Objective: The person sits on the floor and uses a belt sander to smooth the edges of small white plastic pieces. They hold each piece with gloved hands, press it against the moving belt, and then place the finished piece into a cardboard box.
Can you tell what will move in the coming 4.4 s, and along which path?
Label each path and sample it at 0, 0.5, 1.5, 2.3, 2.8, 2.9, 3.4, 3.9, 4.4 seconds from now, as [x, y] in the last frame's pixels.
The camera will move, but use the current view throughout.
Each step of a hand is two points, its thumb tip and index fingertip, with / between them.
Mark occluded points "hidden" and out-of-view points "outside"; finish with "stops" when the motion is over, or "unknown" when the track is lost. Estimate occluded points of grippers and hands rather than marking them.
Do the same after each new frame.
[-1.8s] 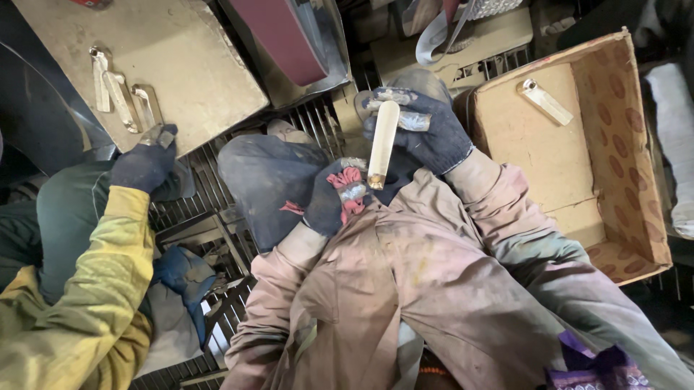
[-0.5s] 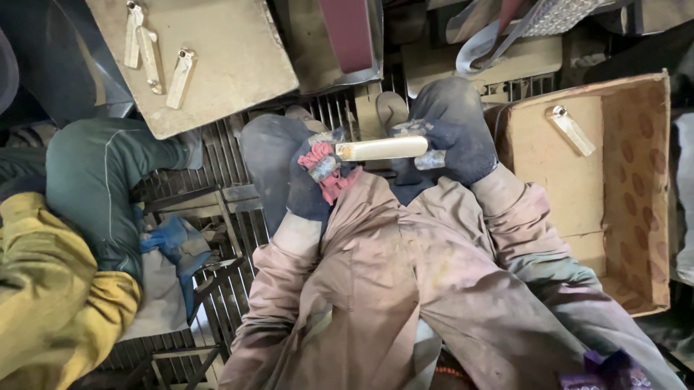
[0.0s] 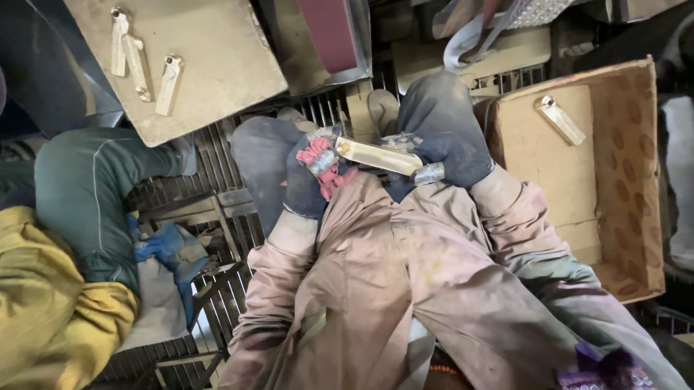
pale brass lever handle: [377, 156] [433, 134] [547, 131] [538, 127] stops
pale brass lever handle: [138, 68] [138, 68] [138, 68] [138, 68] [138, 68] [138, 68] [133, 65] [133, 64] [228, 129]
left hand: [304, 153]/[329, 148] [339, 163]/[333, 158] [338, 170]/[335, 153] [286, 173]/[267, 154] [222, 147]/[213, 139] [206, 138]/[196, 131] [137, 88]/[127, 87] [136, 85]/[135, 89] [227, 163]/[215, 145]
right hand: [408, 179]/[394, 150] [454, 172]/[455, 130] [567, 162]/[572, 144] [425, 118]/[423, 109] [408, 102]/[407, 90] [407, 102]/[407, 90] [406, 95]/[404, 84] [404, 96]/[405, 84] [398, 110]/[396, 97]

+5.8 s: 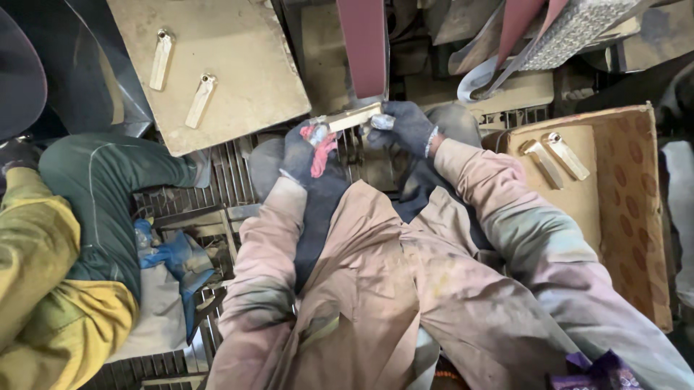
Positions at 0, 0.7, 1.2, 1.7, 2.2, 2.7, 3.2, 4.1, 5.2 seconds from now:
pale brass lever handle: [351, 118] [345, 113] [347, 113] [353, 113] [357, 111] [362, 110] [369, 104] [367, 157] [344, 113]
left hand: [308, 127]/[317, 125] [315, 121]/[321, 116] [316, 120]/[320, 114] [318, 119]/[324, 116] [317, 117]/[329, 115] [319, 116]/[329, 115] [333, 108]/[340, 104] [321, 167]/[335, 158] [306, 120]/[316, 112]
right hand: [374, 117]/[367, 118] [370, 103]/[364, 106] [371, 103]/[366, 107] [375, 102]/[369, 103] [380, 99]/[373, 101] [385, 99]/[376, 98] [392, 98]/[385, 97] [393, 161]/[382, 146] [365, 106]/[361, 107]

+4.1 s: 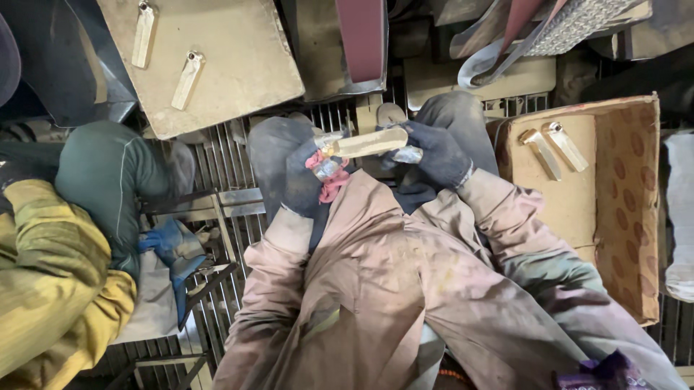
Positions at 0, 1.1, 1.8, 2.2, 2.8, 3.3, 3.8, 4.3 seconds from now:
pale brass lever handle: [369, 143] [344, 96] [349, 94] [349, 96] [353, 93] [356, 95] stops
left hand: [323, 153]/[337, 144] [305, 105]/[316, 97] [308, 106]/[320, 96] [322, 110]/[320, 96] [323, 111]/[322, 99] [326, 112]/[328, 100] [322, 111]/[325, 100] [330, 108]/[328, 98]
right hand: [398, 147]/[386, 131] [368, 90]/[363, 91] [373, 90]/[366, 89] [373, 92]/[367, 90] [375, 89]/[370, 87] [378, 90]/[371, 88] [381, 90]/[377, 91] [382, 88]/[378, 92]

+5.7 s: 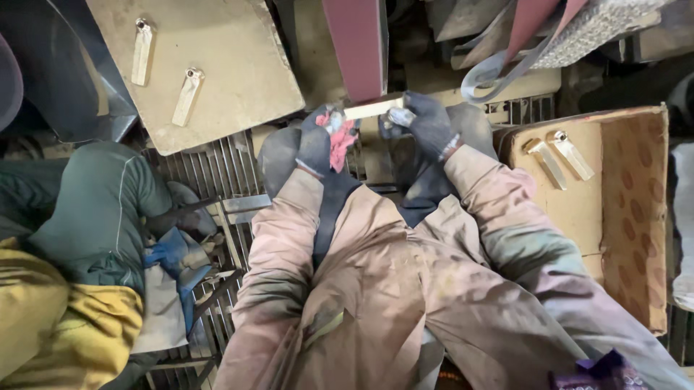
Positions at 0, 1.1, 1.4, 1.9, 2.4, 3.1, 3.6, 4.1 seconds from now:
pale brass lever handle: [371, 109] [378, 102] [380, 101] [382, 97] [381, 98] [384, 112] [410, 185] [402, 179]
left hand: [343, 129]/[340, 118] [350, 116]/[348, 113] [349, 115]/[350, 108] [347, 114]/[348, 111] [351, 116]/[358, 116] [350, 130]/[355, 117] [377, 218]/[382, 193] [364, 209]/[366, 183]
right hand: [393, 112]/[388, 115] [402, 104]/[398, 102] [401, 98]/[399, 101] [406, 96]/[402, 95] [407, 99]/[401, 96] [413, 115]/[407, 106] [449, 162]/[427, 148] [427, 181]/[422, 149]

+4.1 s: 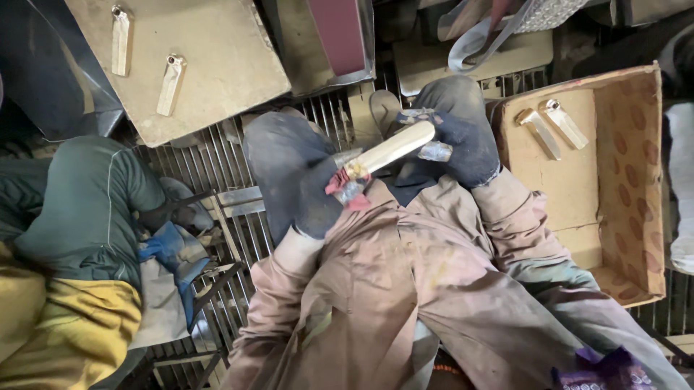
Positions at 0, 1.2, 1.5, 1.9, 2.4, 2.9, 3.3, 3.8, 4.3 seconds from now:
pale brass lever handle: [390, 149] [372, 79] [370, 77] [394, 125] [398, 133] [398, 136] [382, 134] [341, 103] [331, 89]
left hand: [354, 184]/[355, 158] [334, 100]/[334, 102] [331, 101]/[334, 99] [371, 173]/[374, 159] [382, 179]/[386, 164] [376, 177]/[383, 162] [352, 166]/[358, 159] [308, 127]/[310, 117] [309, 114]/[301, 106]
right hand: [415, 149]/[408, 116] [396, 73]/[391, 76] [395, 69]/[390, 70] [426, 92]/[406, 80] [423, 100]/[401, 89] [418, 111]/[399, 89] [408, 125]/[391, 97] [369, 100]/[358, 91] [354, 80]/[349, 81]

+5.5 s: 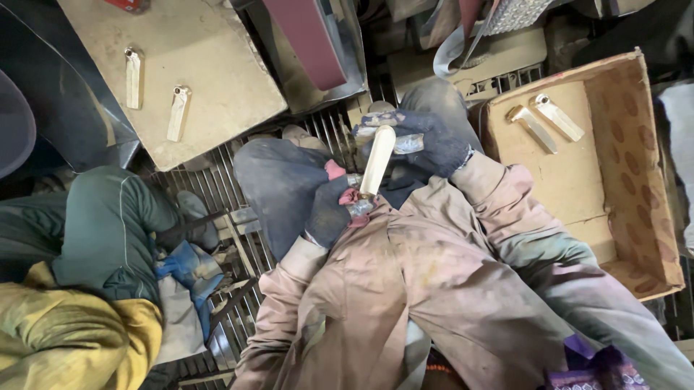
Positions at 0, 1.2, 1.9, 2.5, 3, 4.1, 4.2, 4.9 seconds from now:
pale brass lever handle: [376, 163] [571, 115] [553, 106] [553, 106] [553, 106] hidden hidden hidden
pale brass lever handle: [178, 114] [178, 114] [178, 114] [178, 114] [170, 110] [348, 179] [357, 178] [359, 181]
left hand: [367, 204]/[372, 188] [270, 174]/[266, 155] [230, 189]/[225, 180] [207, 175]/[206, 173] [165, 126]/[154, 127] [313, 211]/[308, 197] [321, 207]/[316, 193] [328, 208]/[327, 200]
right hand: [396, 121]/[369, 119] [561, 121]/[558, 107] [396, 139]/[387, 127] [387, 119]/[381, 110] [385, 119]/[384, 111] [373, 172]/[356, 153] [381, 162]/[363, 154] [388, 183]/[370, 152]

